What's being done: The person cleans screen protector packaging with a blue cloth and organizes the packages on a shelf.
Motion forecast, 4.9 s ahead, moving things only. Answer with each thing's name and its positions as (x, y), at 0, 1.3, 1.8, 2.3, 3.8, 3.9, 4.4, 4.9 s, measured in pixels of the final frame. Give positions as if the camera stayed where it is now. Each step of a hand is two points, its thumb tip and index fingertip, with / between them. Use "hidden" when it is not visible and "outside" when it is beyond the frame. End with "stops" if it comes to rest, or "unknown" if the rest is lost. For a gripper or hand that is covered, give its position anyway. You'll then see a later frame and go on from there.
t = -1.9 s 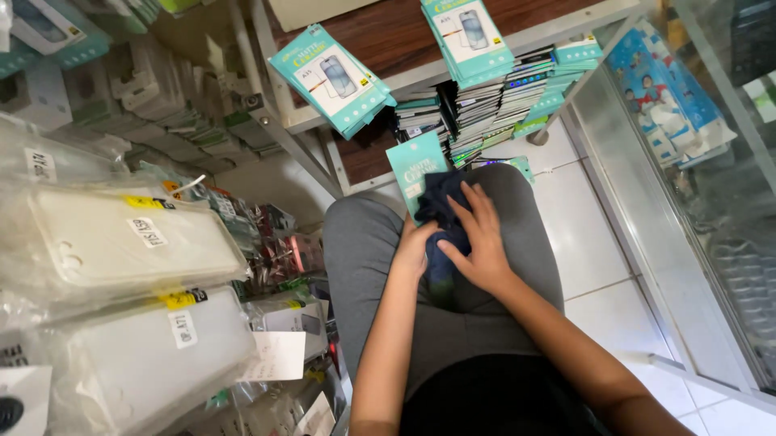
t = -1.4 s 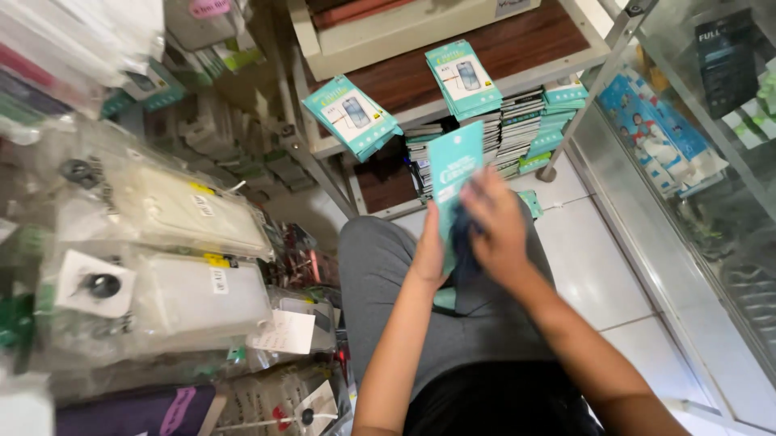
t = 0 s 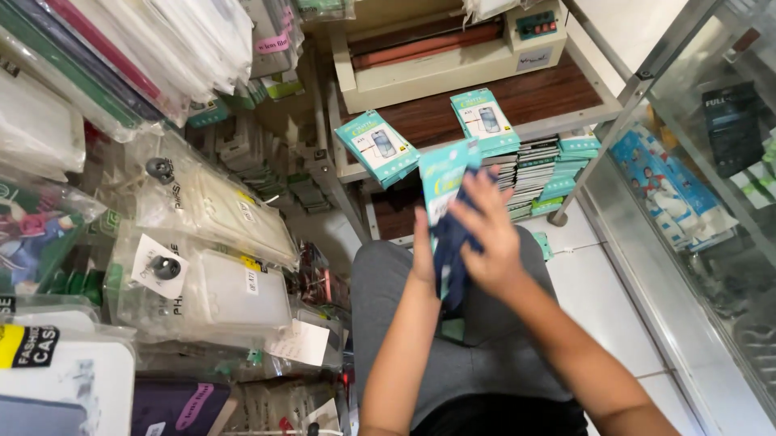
dark blue cloth: (453, 242) (476, 275) (466, 301) (503, 222) (503, 153) (493, 145) (378, 166) (385, 174)
teal screen protector package: (450, 200) (467, 206) (432, 235) (499, 151) (470, 115) stops
left hand: (430, 206)/(475, 182) (460, 226)/(490, 212) (425, 243)/(422, 226) (437, 231)/(434, 213) (422, 230)/(422, 214) (422, 230)/(422, 214) (426, 232)/(425, 219) (429, 229)/(430, 216)
right hand: (464, 240)/(450, 204) (490, 265)/(490, 248) (471, 273)/(475, 268) (516, 190)/(518, 189) (502, 131)/(493, 123) (497, 127)/(497, 121) (369, 175)/(390, 145) (374, 166)/(395, 136)

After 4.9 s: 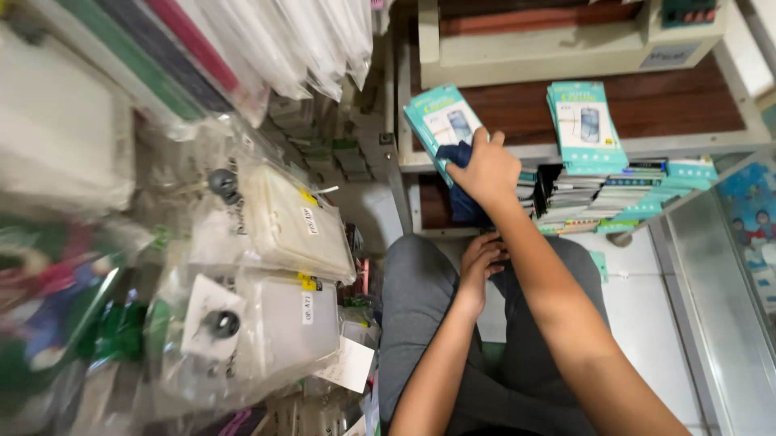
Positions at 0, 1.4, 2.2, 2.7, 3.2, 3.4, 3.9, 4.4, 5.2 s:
dark blue cloth: (460, 179) (593, 308) (628, 316) (562, 362) (592, 342) (580, 369) (602, 338) (670, 319) (685, 386)
teal screen protector package: (449, 125) (507, 256) (574, 288) (578, 265) (546, 272) (603, 280) (567, 266) (616, 291) (638, 278)
left hand: (495, 250)/(498, 234) (473, 264)/(526, 234) (545, 303)/(574, 284) (531, 284)/(602, 277) (519, 292)/(552, 279) (555, 297)/(622, 285) (533, 286)/(573, 281) (594, 321)/(620, 274) (657, 321)/(609, 230)
right hand: (449, 167)/(482, 137) (663, 289)/(637, 271) (596, 319)/(634, 268) (563, 334)/(599, 311) (559, 346)/(593, 306) (581, 356)/(619, 317) (572, 339)/(601, 300) (632, 301)/(682, 269) (625, 353)/(690, 330)

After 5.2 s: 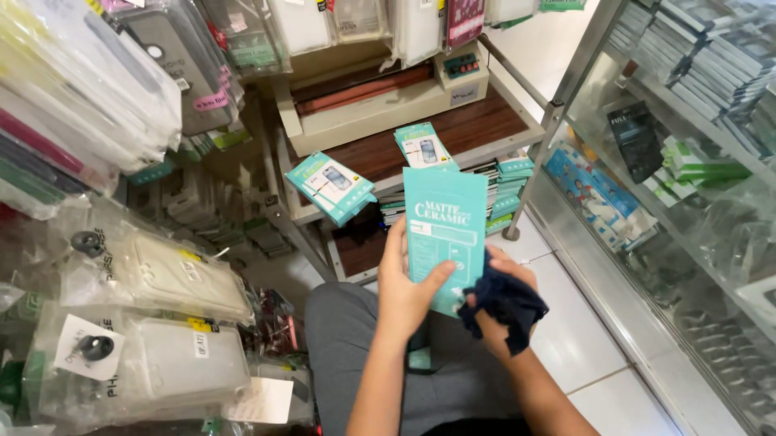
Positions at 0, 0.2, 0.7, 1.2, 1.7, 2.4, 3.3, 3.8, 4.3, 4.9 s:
dark blue cloth: (506, 305) (491, 299) (466, 325) (496, 347) (528, 313) (469, 299) (449, 195) (396, 205) (331, 208) (419, 305)
teal screen protector package: (444, 240) (445, 252) (480, 248) (483, 251) (478, 263) (444, 266) (421, 151) (398, 151) (398, 151) (378, 156)
left hand: (454, 262)/(416, 214) (446, 289)/(449, 264) (441, 283)/(457, 272) (479, 301)/(473, 238) (452, 278)/(459, 252) (463, 280)/(442, 235) (369, 256)/(376, 245) (361, 266)/(366, 258) (355, 266)/(361, 257) (393, 196)/(389, 164)
right hand: (464, 299)/(494, 264) (473, 290)/(496, 261) (448, 311)/(465, 289) (469, 346)/(489, 298) (498, 294)/(532, 271) (459, 295)/(466, 271) (450, 177)/(447, 178) (384, 207)/(395, 185) (320, 213)/(342, 185) (408, 292)/(414, 280)

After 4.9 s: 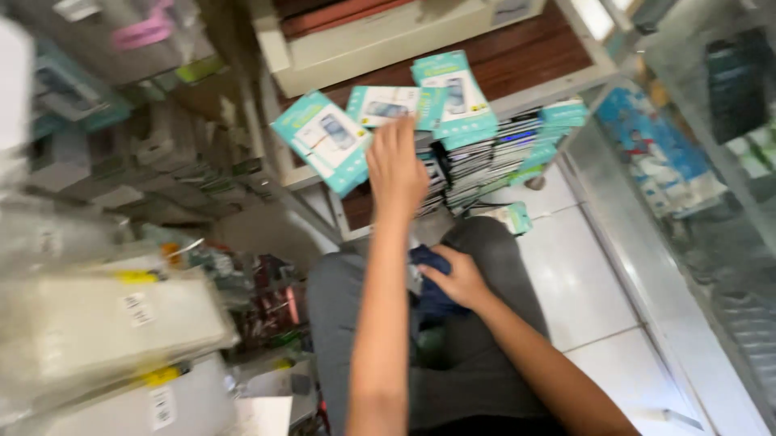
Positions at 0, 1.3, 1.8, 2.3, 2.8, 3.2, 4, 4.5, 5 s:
dark blue cloth: (434, 285) (431, 270) (435, 268) (434, 268) (432, 274) (436, 268) (532, 319) (453, 371) (493, 384)
teal screen protector package: (395, 108) (467, 95) (463, 96) stops
teal screen protector package: (325, 138) (325, 138) (325, 138) (340, 143) (320, 138) (312, 111) (494, 256) (451, 250) (430, 283)
left hand: (412, 158)/(409, 116) (466, 81)/(420, 53) (445, 107)/(416, 75) (338, 108)/(294, 108) (339, 125)/(281, 105) (326, 99)/(283, 75) (470, 252)/(489, 213) (410, 270)/(445, 215) (443, 312)/(387, 236)
right hand: (422, 270)/(429, 253) (412, 255)/(416, 252) (416, 250)/(418, 248) (418, 246)/(418, 248) (417, 248)/(416, 243) (427, 239)/(424, 240) (498, 262)/(525, 218) (435, 333)/(426, 296) (453, 357)/(461, 298)

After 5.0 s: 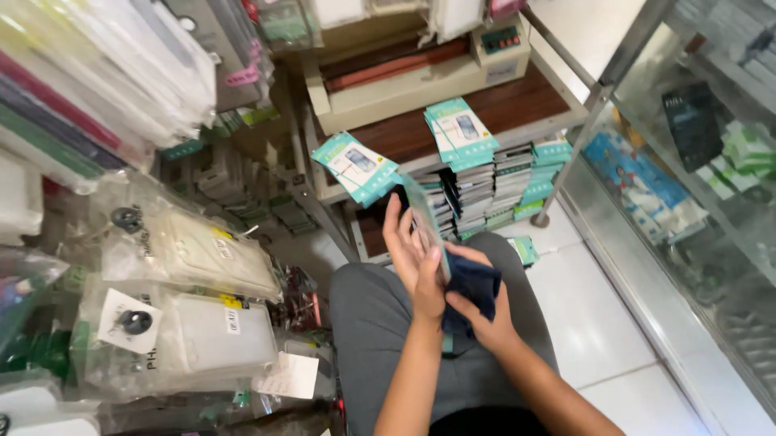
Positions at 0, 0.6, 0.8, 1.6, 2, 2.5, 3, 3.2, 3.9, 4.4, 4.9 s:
dark blue cloth: (470, 291) (475, 269) (482, 313) stops
teal screen protector package: (427, 230) (445, 248) (473, 259) (482, 291) (477, 298) (477, 301) (480, 299) (483, 300) (483, 312) (474, 309) (485, 308)
left hand: (435, 247)/(396, 200) (445, 277)/(451, 259) (450, 289)/(455, 267) (468, 308)/(470, 286) (463, 314)/(466, 291) (456, 317)/(465, 295) (459, 314)/(461, 292) (465, 316)/(464, 289) (463, 324)/(459, 302) (455, 322)/(453, 297) (465, 324)/(461, 300)
right hand: (447, 299)/(453, 254) (470, 261)/(480, 236) (507, 269)/(524, 210) (538, 260)/(532, 263) (532, 266)/(523, 272) (532, 270)/(513, 277) (507, 290)/(528, 276) (530, 264)/(535, 269) (546, 282)/(536, 283) (531, 293)/(528, 281) (540, 279)/(535, 269)

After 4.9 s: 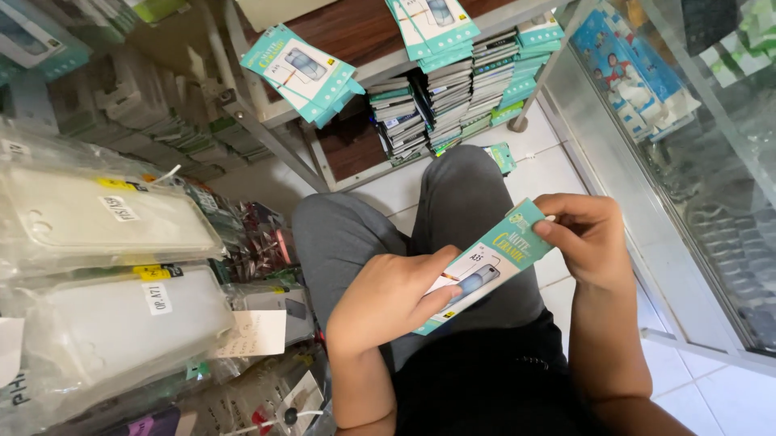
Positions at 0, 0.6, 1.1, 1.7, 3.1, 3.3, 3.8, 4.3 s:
teal screen protector package: (480, 268) (475, 258) (430, 220) (396, 188) stops
left hand: (459, 292)/(453, 263) (452, 278)/(448, 246) (420, 235)/(422, 208) (395, 194)/(387, 177) (396, 196)/(391, 182) stops
right hand: (540, 224)/(534, 213) (530, 219)/(534, 214) (501, 155)/(500, 160) (453, 50)/(450, 46) (444, 45)/(440, 40) (443, 48)/(441, 42) (446, 48)/(443, 42) (459, 37)/(450, 33)

